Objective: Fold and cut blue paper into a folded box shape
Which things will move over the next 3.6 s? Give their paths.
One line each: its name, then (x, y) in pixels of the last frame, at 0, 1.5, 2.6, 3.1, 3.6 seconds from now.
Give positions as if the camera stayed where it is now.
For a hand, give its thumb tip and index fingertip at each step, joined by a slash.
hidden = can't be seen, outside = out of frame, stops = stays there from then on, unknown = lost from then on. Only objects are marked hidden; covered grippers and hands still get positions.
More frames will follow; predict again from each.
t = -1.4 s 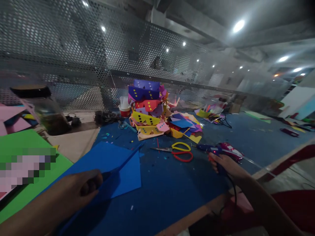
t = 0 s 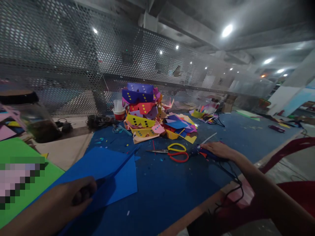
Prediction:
red and yellow scissors: (170, 152) (170, 152) (170, 152) (170, 152) (163, 150)
narrow blue paper strip: (115, 171) (113, 174) (115, 186) (116, 186) (119, 182)
left hand: (92, 199)/(91, 196) (80, 204)/(86, 201) (86, 206)/(96, 207) unknown

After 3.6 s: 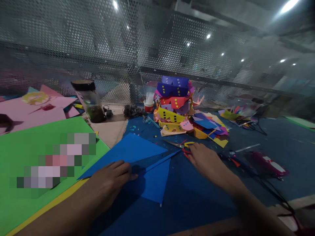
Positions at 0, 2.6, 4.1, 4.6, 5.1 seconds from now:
red and yellow scissors: (184, 146) (161, 152) (166, 147) (170, 144) (169, 142)
left hand: (127, 178)/(138, 180) (135, 177)/(146, 173) unknown
right hand: (191, 153)/(189, 151) (143, 154)/(148, 166) (152, 147)/(157, 161) (157, 142)/(161, 158) (156, 143)/(161, 158)

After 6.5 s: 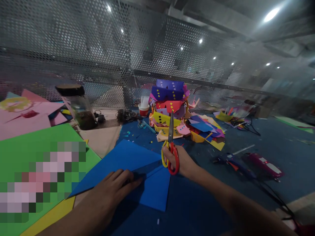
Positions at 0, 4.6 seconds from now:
narrow blue paper strip: (150, 173) (132, 183)
left hand: (121, 191)/(144, 180) (116, 190)/(134, 189)

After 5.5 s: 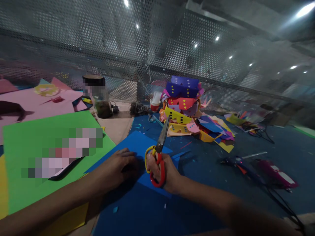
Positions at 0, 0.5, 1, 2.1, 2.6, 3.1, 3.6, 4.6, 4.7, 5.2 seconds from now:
red and yellow scissors: (158, 151) (160, 152) (160, 150) (157, 154) (157, 153) (158, 152) (154, 155) (172, 145) (166, 146) (187, 141)
narrow blue paper strip: (142, 171) (143, 171) (141, 171) (140, 174) (140, 171) (140, 169) (138, 172) (151, 168) (149, 168) (152, 167)
left hand: (137, 169)/(136, 174) (133, 172)/(137, 174) (129, 172)/(134, 174) (81, 142)/(95, 138) (129, 178)/(137, 183) (128, 179)/(136, 182) (130, 183)/(136, 185) (130, 178)/(142, 177) (129, 179)/(142, 177) (126, 179)/(143, 176)
right hand: (146, 158)/(147, 161) (148, 155)/(149, 166) (147, 154)/(147, 166) (143, 158)/(145, 170) (145, 156)/(146, 169) (145, 156)/(145, 169) (141, 159)/(142, 172) (162, 148)/(162, 162) (157, 150)/(158, 163) (176, 143)/(177, 156)

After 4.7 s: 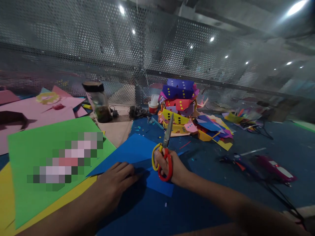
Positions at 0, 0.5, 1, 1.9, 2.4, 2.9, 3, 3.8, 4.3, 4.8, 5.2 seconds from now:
red and yellow scissors: (165, 147) (185, 141) (190, 139) (179, 143) (168, 146) (149, 153) (147, 154) (164, 150) (175, 146) stops
narrow blue paper strip: (149, 169) (152, 167) (153, 167) (153, 168) (151, 169) (173, 158) (171, 159) (147, 171) (152, 168) (155, 164) (155, 163)
left hand: (129, 180)/(142, 179) (127, 181)/(144, 177) (126, 181)/(144, 177) (127, 180)/(144, 177) (129, 181)/(144, 177) (127, 183)/(139, 185) (127, 183)/(140, 185) (127, 183)/(137, 187) (127, 180)/(137, 184) (143, 170)/(147, 173) (146, 165)/(148, 168)
right hand: (155, 151)/(158, 163) (174, 143)/(176, 156) (181, 140)/(182, 153) (169, 145)/(170, 157) (156, 150)/(158, 162) (139, 159)/(143, 169) (136, 162)/(139, 171) (153, 154)/(156, 166) (166, 148)/(167, 161) stops

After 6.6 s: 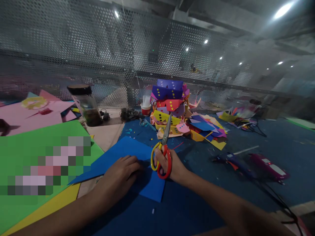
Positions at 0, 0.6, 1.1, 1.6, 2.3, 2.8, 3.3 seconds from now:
red and yellow scissors: (164, 145) (163, 147) (166, 144) (166, 144) (173, 140) (173, 138) (175, 139)
right hand: (155, 147)/(156, 163) (151, 151)/(152, 163) (156, 148)/(158, 157) (156, 148)/(159, 158) (164, 142)/(167, 154) (164, 145)/(170, 152) (165, 144)/(171, 149)

